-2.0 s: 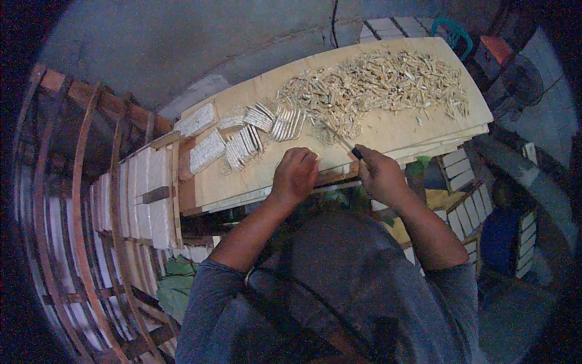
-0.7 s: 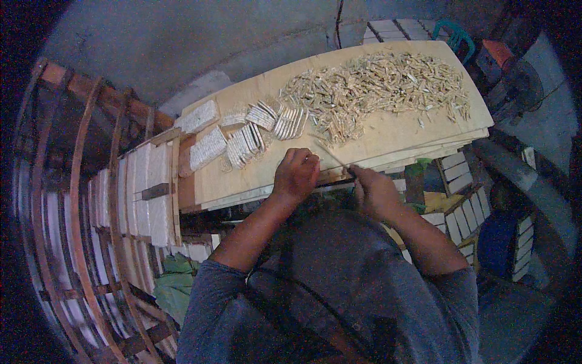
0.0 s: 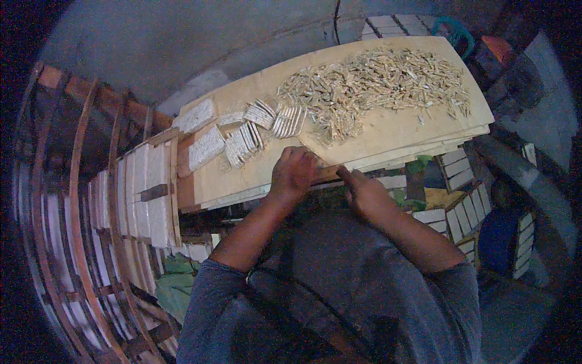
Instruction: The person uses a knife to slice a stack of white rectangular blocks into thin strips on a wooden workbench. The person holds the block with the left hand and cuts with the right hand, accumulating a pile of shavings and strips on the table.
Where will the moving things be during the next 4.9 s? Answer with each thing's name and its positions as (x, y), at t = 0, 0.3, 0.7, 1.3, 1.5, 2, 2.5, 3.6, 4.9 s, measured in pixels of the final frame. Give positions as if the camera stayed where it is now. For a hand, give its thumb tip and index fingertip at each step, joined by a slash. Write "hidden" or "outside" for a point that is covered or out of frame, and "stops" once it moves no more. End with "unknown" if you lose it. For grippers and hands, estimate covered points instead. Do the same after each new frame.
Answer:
knife with black and yellow handle: (329, 164) (325, 161) (344, 143) (333, 164) (336, 156) (332, 157) (333, 160) (338, 164) (334, 162)
stack of white tempeh slices: (311, 158) (310, 158) (308, 158) (312, 160) (316, 156) (318, 160) (319, 158) (311, 153) (282, 159)
left hand: (311, 166)/(310, 158) (308, 162)/(307, 152) (313, 162)/(307, 150) (314, 164)/(311, 152) (319, 161)/(316, 151) (317, 163)/(314, 157) (318, 163)/(317, 156) (315, 156)/(306, 149) (315, 151)/(315, 157)
right hand: (350, 194)/(342, 168) (347, 190)/(338, 165) (360, 168)/(355, 150) (353, 183)/(346, 166) (355, 178)/(350, 161) (352, 180)/(345, 160) (352, 183)/(345, 163) (357, 188)/(351, 166) (355, 185)/(346, 165)

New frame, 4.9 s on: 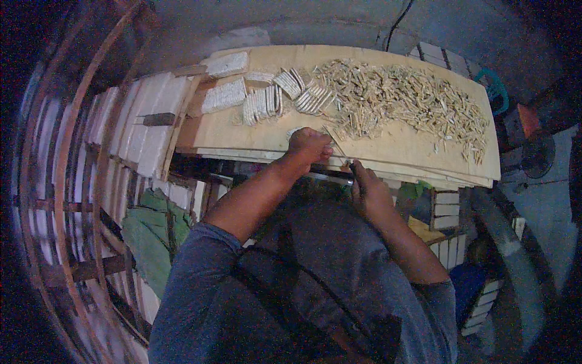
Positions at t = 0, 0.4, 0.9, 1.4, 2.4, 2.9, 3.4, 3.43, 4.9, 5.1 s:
left hand: (329, 137)/(327, 143) (328, 135)/(326, 140) (329, 135)/(327, 143) (328, 135)/(325, 139) (326, 143)/(322, 152) (326, 145)/(322, 153) (325, 146)/(321, 157) (325, 147)/(321, 156) (299, 145)/(293, 123) (306, 145)/(301, 124)

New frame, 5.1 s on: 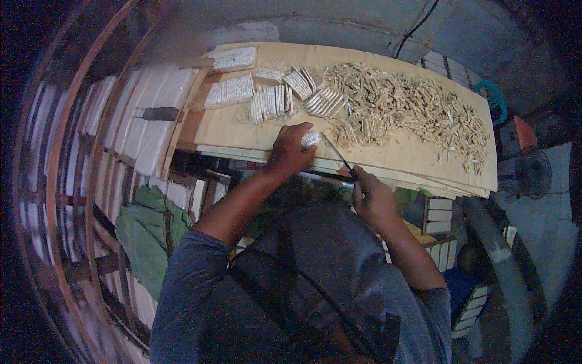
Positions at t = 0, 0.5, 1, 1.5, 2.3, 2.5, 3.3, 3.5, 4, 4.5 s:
knife with black and yellow handle: (343, 159) (337, 158) (326, 150) (333, 154) (329, 160) (330, 156) (328, 162) (326, 152) (324, 153) (344, 151)
stack of white tempeh slices: (309, 139) (316, 144) (318, 149) (320, 149) hidden hidden hidden hidden hidden hidden
left hand: (312, 148)/(307, 126) (317, 154)/(316, 134) (316, 154)/(317, 147) (317, 154)/(317, 146) (314, 154)/(315, 149) stops
right hand: (358, 186)/(357, 165) (350, 186)/(349, 162) (341, 182)/(341, 158) (346, 188)/(347, 163) (343, 190)/(342, 166) (344, 189)/(343, 163) (340, 190)/(340, 167) (339, 187)/(339, 164) (339, 190)/(337, 167) (353, 182)/(353, 159)

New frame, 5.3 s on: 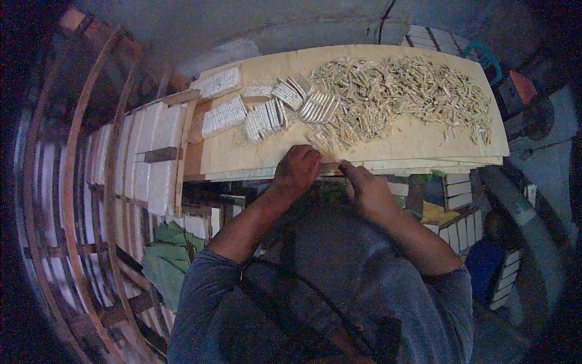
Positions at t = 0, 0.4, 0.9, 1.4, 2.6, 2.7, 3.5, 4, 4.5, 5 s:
knife with black and yellow handle: (329, 156) (339, 163) (340, 167) (331, 165) (388, 151) (390, 150) (349, 130) (349, 133) (344, 144) (352, 146)
stack of white tempeh slices: (319, 107) (319, 107) (319, 107) (319, 107) (318, 95) (320, 93) (296, 120) (314, 139) (321, 143) (313, 140)
left hand: (316, 162)/(317, 156) (315, 163)/(315, 156) (315, 164)/(315, 159) (313, 165)/(314, 160) (320, 111)/(309, 90) (323, 110)/(313, 87) (304, 129)/(284, 105) (316, 152)/(306, 126) (320, 154)/(312, 126) (311, 150)/(299, 130)
right hand: (351, 185)/(345, 164) (357, 191)/(352, 169) (358, 192)/(352, 170) (350, 190)/(345, 170) (397, 187)/(401, 165) (398, 186)/(402, 164) (362, 155)/(366, 146) (366, 157)/(371, 146) (356, 168)/(357, 155) (361, 171)/(363, 157)

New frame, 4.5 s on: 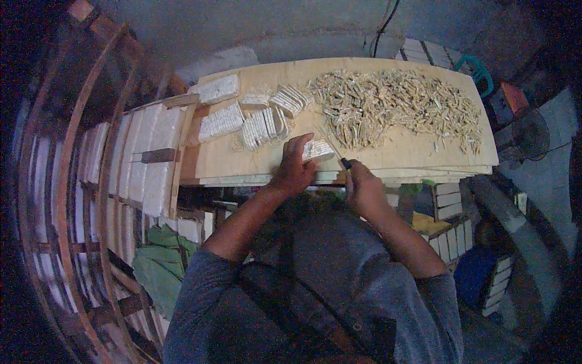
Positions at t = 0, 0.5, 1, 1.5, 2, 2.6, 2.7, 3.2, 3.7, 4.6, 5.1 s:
stack of white tempeh slices: (316, 151) (308, 148) (305, 146) (300, 139) (292, 155) (302, 151) (307, 149) (313, 143) (318, 148) hidden hidden
left hand: (314, 162)/(308, 134) (306, 158)/(295, 138) (310, 159)/(301, 135) (310, 152)/(292, 132) (279, 174)/(266, 154) (296, 172)/(285, 146) (310, 167)/(303, 139) (315, 154)/(311, 130) (317, 155)/(320, 144) (318, 155)/(319, 146) (316, 156)/(317, 148)
right hand: (349, 176)/(351, 164) (354, 179)/(356, 166) (352, 179)/(349, 162) (355, 181)/(354, 163) (352, 186)/(354, 164) (358, 182)/(358, 167) (356, 182)/(356, 167) (357, 185)/(356, 169) (350, 183)/(348, 161) (343, 191)/(339, 162) (342, 195)/(338, 164)

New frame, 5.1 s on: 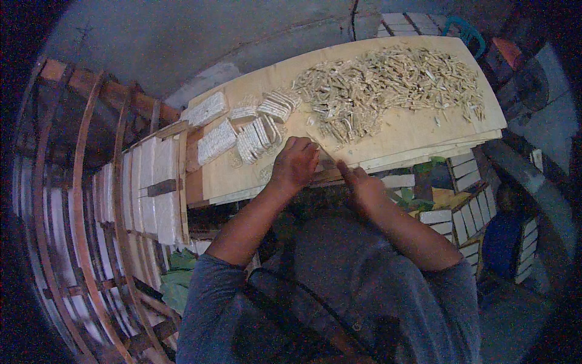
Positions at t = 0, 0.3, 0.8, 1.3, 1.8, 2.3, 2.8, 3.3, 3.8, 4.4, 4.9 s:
knife with black and yellow handle: (330, 156) (322, 148) (321, 151) (320, 154) (347, 124) (331, 152) (338, 160) (337, 162) (335, 163) (319, 154) (318, 158)
left hand: (314, 156)/(314, 148) (315, 156)/(313, 151) (312, 159)/(312, 153) (311, 159)/(310, 153) (312, 159)/(307, 136) (315, 159)/(313, 149) (317, 160)/(316, 151) (315, 159)/(315, 152) (313, 162)/(313, 155) (310, 165)/(310, 157) (307, 168)/(308, 158)
right hand: (349, 190)/(339, 160) (343, 185)/(333, 153) (343, 187)/(332, 156) (342, 189)/(332, 161) (367, 158)/(362, 133) (350, 182)/(342, 155) (358, 189)/(348, 163) (355, 192)/(347, 164) (353, 195)/(344, 165) (343, 189)/(332, 160) (341, 191)/(331, 162)

